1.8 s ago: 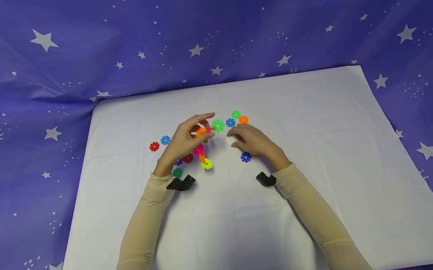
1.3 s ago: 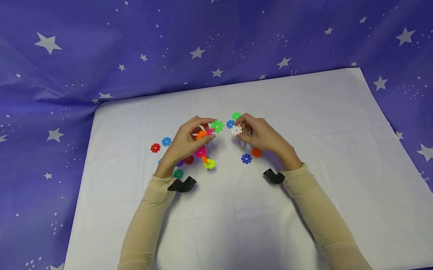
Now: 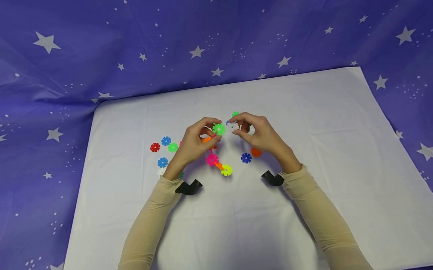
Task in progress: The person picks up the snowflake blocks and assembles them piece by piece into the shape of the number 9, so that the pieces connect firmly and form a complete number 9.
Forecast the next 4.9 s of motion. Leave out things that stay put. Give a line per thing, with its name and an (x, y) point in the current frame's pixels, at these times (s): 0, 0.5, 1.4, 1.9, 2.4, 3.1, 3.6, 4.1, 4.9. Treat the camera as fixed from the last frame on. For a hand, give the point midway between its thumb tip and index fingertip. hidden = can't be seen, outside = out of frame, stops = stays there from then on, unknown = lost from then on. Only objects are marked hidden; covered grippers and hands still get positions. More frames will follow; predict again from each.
multicolored snowflake block chain: (210, 151) (211, 152) (205, 155) (198, 153) (197, 153) (196, 151) (197, 151) (198, 147) (199, 148)
white snowflake block: (232, 127) (230, 129) (228, 133) (218, 129) (208, 126) (209, 131) (210, 133) (211, 130) (213, 131)
orange snowflake block: (242, 122) (242, 122) (242, 122) (242, 122) (242, 126) (242, 115) (227, 122) (224, 124) (221, 126)
left hand: (220, 131) (221, 132) (222, 137) (211, 132) (206, 131) (208, 133) (208, 133) (209, 132) (211, 132)
right hand: (231, 129) (229, 131) (226, 138) (231, 129) (241, 128) (242, 118) (227, 123) (224, 126) (219, 129)

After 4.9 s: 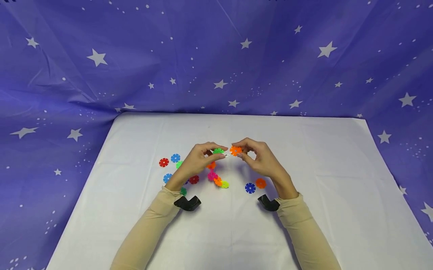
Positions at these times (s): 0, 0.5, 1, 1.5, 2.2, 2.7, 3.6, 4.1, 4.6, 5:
white snowflake block: (256, 164) (256, 164) (256, 164) (258, 163) (254, 146) (242, 145) (241, 145) stops
left hand: (225, 154) (226, 155) (222, 147) (223, 145) (227, 146) (227, 143) (227, 143) stops
right hand: (233, 152) (232, 153) (251, 150) (256, 165) (252, 148) (244, 145) (243, 146) (239, 148) stops

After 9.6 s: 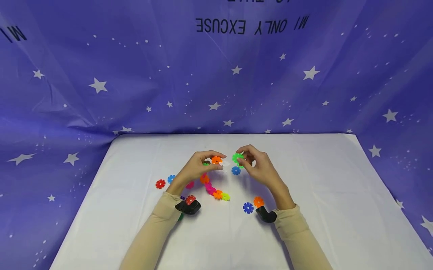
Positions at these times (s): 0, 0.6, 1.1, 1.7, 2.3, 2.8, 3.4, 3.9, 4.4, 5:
multicolored snowflake block chain: (204, 178) (207, 178) (209, 177) (210, 177) (212, 178) (212, 177) (214, 175) (215, 176) (215, 174) (214, 171)

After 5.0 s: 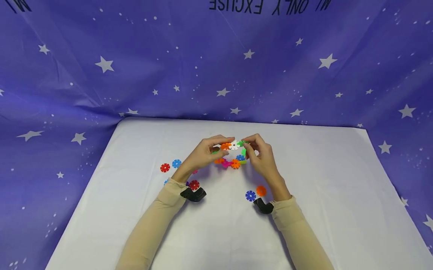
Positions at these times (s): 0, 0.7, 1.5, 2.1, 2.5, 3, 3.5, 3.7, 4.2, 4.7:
multicolored snowflake block chain: (219, 160) (214, 160) (214, 165) (216, 165) (215, 164) (216, 164) (215, 165) (213, 165) stops
orange snowflake block: (225, 146) (226, 142) (227, 142) (225, 144) (224, 144) (224, 144) (223, 147) (218, 145) (216, 147) (214, 143)
white snowflake block: (234, 146) (234, 143) (234, 143) (233, 145) (231, 146) (233, 146) (232, 147) (227, 144) (225, 146) (223, 144)
green snowflake block: (242, 144) (242, 143) (242, 145) (241, 145) (239, 146) (241, 146) (240, 146) (235, 142) (233, 145) (231, 142)
light blue snowflake block: (240, 157) (240, 157) (240, 157) (240, 157) (240, 157) (240, 157) (240, 157) (240, 157) (241, 159) (236, 168)
right hand: (243, 144) (242, 144) (244, 145) (242, 145) (241, 146) (243, 147) (241, 147) (245, 144) (240, 159) (244, 162)

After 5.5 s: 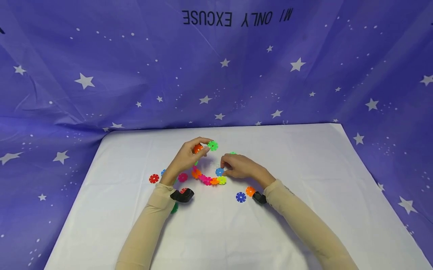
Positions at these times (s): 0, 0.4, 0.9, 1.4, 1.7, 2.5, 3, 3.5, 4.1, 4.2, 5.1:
multicolored snowflake block chain: (196, 173) (196, 173) (198, 174) (204, 176) (207, 177) (210, 179) (210, 180) (207, 178) (204, 177) (203, 177) (193, 175)
light blue snowflake block: (220, 172) (229, 161) (233, 145) (228, 147) (228, 145) (226, 144) (226, 145) (226, 146) (225, 147) (225, 148) (215, 145)
right hand: (222, 173) (229, 164) (234, 146) (230, 147) (230, 147) (231, 146) (228, 148) (227, 148) (226, 149) (226, 150) (226, 157)

